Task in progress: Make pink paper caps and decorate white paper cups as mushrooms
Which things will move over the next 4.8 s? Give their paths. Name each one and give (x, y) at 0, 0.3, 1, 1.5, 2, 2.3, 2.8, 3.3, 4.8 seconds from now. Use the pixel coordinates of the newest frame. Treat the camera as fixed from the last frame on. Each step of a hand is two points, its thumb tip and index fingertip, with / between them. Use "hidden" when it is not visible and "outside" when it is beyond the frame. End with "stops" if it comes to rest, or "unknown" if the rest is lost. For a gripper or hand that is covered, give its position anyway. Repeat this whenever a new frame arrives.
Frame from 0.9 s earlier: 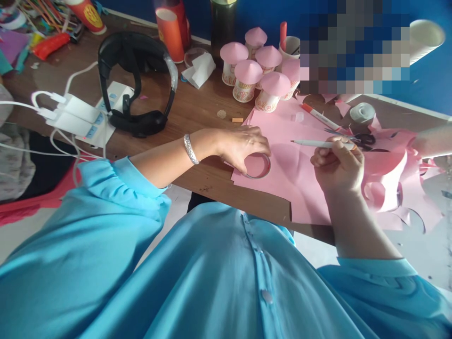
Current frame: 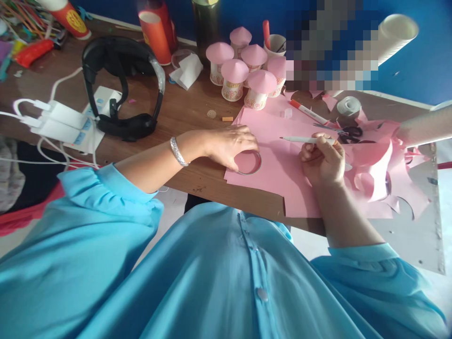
white marker pen: (307, 140) (309, 140) (290, 186) (243, 204) (249, 205) (252, 205) (253, 205) (252, 204) (245, 202)
right hand: (319, 136)/(316, 138) (320, 138)/(317, 138) (285, 191)/(288, 183) (244, 207)/(233, 208) (249, 209)/(245, 207) (252, 210)/(249, 209) (254, 209)/(252, 208) (250, 209)/(247, 207) (246, 209)/(243, 207)

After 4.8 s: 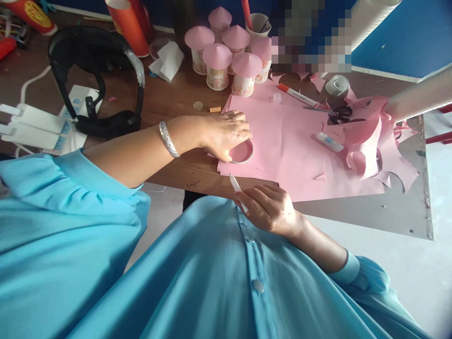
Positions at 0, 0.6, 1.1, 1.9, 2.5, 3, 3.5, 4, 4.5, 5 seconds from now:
silver ring bangle: (239, 151) (240, 151) (236, 154) (233, 154) (233, 153) (233, 153) (233, 153) (237, 144) (236, 138) (221, 110)
white marker pen: (239, 192) (240, 192) (229, 184) (217, 157) (216, 160) (222, 171) (216, 177) (261, 204) (295, 126) (290, 116)
left hand: (235, 158)/(248, 144) (233, 155)/(244, 145) (228, 158)/(244, 143) (230, 157)/(245, 146) (228, 159)/(244, 145) (226, 159)/(241, 147) (227, 160)/(242, 145) (231, 154)/(251, 133) (227, 150)/(243, 113) (212, 135)/(222, 102)
right hand: (240, 199)/(237, 197) (241, 198)/(239, 197) (230, 192)/(224, 186) (220, 165)/(215, 167) (218, 170)/(215, 167) (228, 178)/(223, 179) (223, 185)/(216, 183) (261, 209)/(251, 210) (303, 131)/(306, 126) (302, 114)/(294, 118)

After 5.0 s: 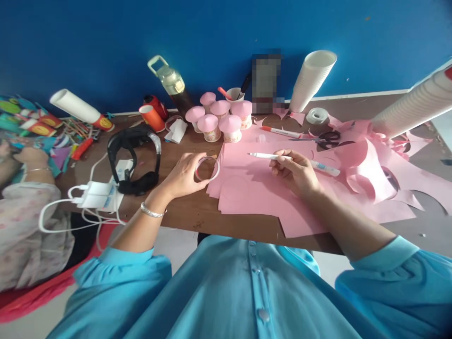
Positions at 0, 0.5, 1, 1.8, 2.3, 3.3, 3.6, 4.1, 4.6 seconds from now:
silver ring bangle: (208, 169) (199, 166) stops
white marker pen: (271, 156) (269, 155) (267, 154) (264, 159) (258, 166) (258, 140) (274, 136) stops
orange pen cap: (213, 157) (213, 157) (214, 154) (239, 157) (243, 165) (245, 140) (261, 134) hidden hidden
white and blue glue tube: (326, 169) (326, 169) (326, 169) (326, 169) (326, 169) (326, 169) (326, 169) (318, 161) (304, 149)
small clear glue cap: (262, 138) (262, 138) (262, 138) (262, 138) (262, 138) (262, 138) (266, 136) (273, 131) (280, 127)
left hand: (211, 178)/(215, 153) (200, 175)/(201, 153) (212, 155)/(213, 156) (240, 159)/(238, 158) (245, 167)/(243, 167) (247, 142)/(249, 144) (262, 135)/(264, 139) (258, 130)/(261, 133) (282, 128)/(281, 125)
right hand: (278, 156)/(276, 156) (282, 154)/(277, 155) (284, 154)/(278, 154) (277, 155)/(271, 157) (268, 165)/(264, 167) (261, 169)/(257, 170) (260, 179)/(258, 180) (332, 166)/(323, 169) (302, 152)/(300, 152)

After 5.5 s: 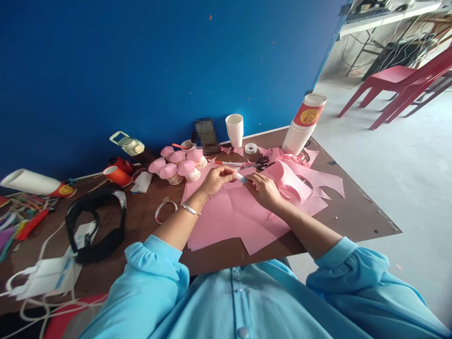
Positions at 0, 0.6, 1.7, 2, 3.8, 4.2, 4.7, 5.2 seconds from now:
white and blue glue tube: (242, 179) (243, 178) (226, 168) stops
black-handled scissors: (258, 164) (258, 164) hidden hidden (260, 160) (262, 145) (262, 159) (260, 187)
left hand: (239, 176)/(236, 174) (205, 190)/(206, 194) (204, 201)/(208, 200) (207, 201)/(211, 201) (207, 201)/(209, 202) (199, 196)/(201, 193) (199, 194)/(201, 191) (194, 207)/(194, 200)
right hand: (246, 183)/(243, 181) (247, 177)/(245, 177) (255, 164)/(246, 157) (221, 151)/(210, 138) (262, 151)/(258, 150) (258, 151)/(257, 141) (256, 157)/(262, 144) (257, 197)/(258, 184)

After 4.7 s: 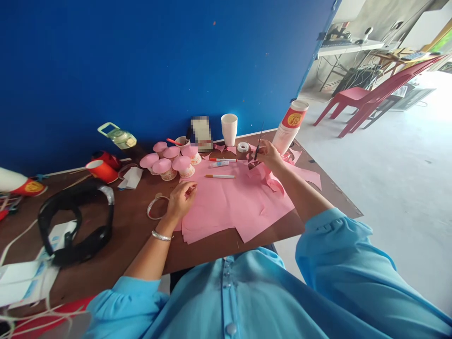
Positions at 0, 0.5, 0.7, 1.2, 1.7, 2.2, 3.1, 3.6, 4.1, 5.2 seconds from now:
black-handled scissors: (256, 155) (257, 177) (242, 198) (225, 207) (210, 206) (222, 227) (262, 211) (225, 238) (233, 217) (238, 220)
pink paper sheet: (210, 202) (210, 202) (210, 202) (210, 202) (209, 195) (222, 200) (215, 189) (212, 184) stops
left hand: (195, 188)/(197, 185) (190, 201)/(191, 194) (184, 231)/(181, 221) (181, 231)/(190, 227) (185, 207)/(188, 211) (189, 209)/(209, 217) unknown
right hand: (250, 153)/(254, 142) (253, 188)/(253, 177) (247, 207)/(241, 196) (235, 211)/(226, 205) (221, 209)/(210, 200) (234, 227)/(223, 221) (259, 230)/(254, 208) (227, 247)/(220, 247) (233, 226)/(226, 228) (239, 226)/(231, 234)

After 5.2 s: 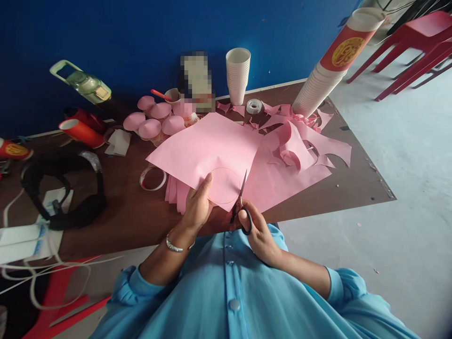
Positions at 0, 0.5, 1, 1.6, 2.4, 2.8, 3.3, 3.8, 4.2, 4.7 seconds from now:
black-handled scissors: (239, 200) (240, 199) (240, 200) (241, 201) (240, 203) (240, 204) (241, 205) (242, 206) stops
pink paper sheet: (210, 157) (209, 158) (210, 157) (211, 157) (214, 157) (215, 157) (218, 158) (219, 158) stops
right hand: (239, 209)/(230, 214) (240, 207)/(233, 213) (240, 208)/(235, 216) (240, 208)/(233, 214) (239, 212)/(236, 221) (240, 213)/(238, 222) (241, 213)/(232, 215) (242, 213)/(232, 215) (242, 216)/(232, 216) (243, 217)/(233, 219)

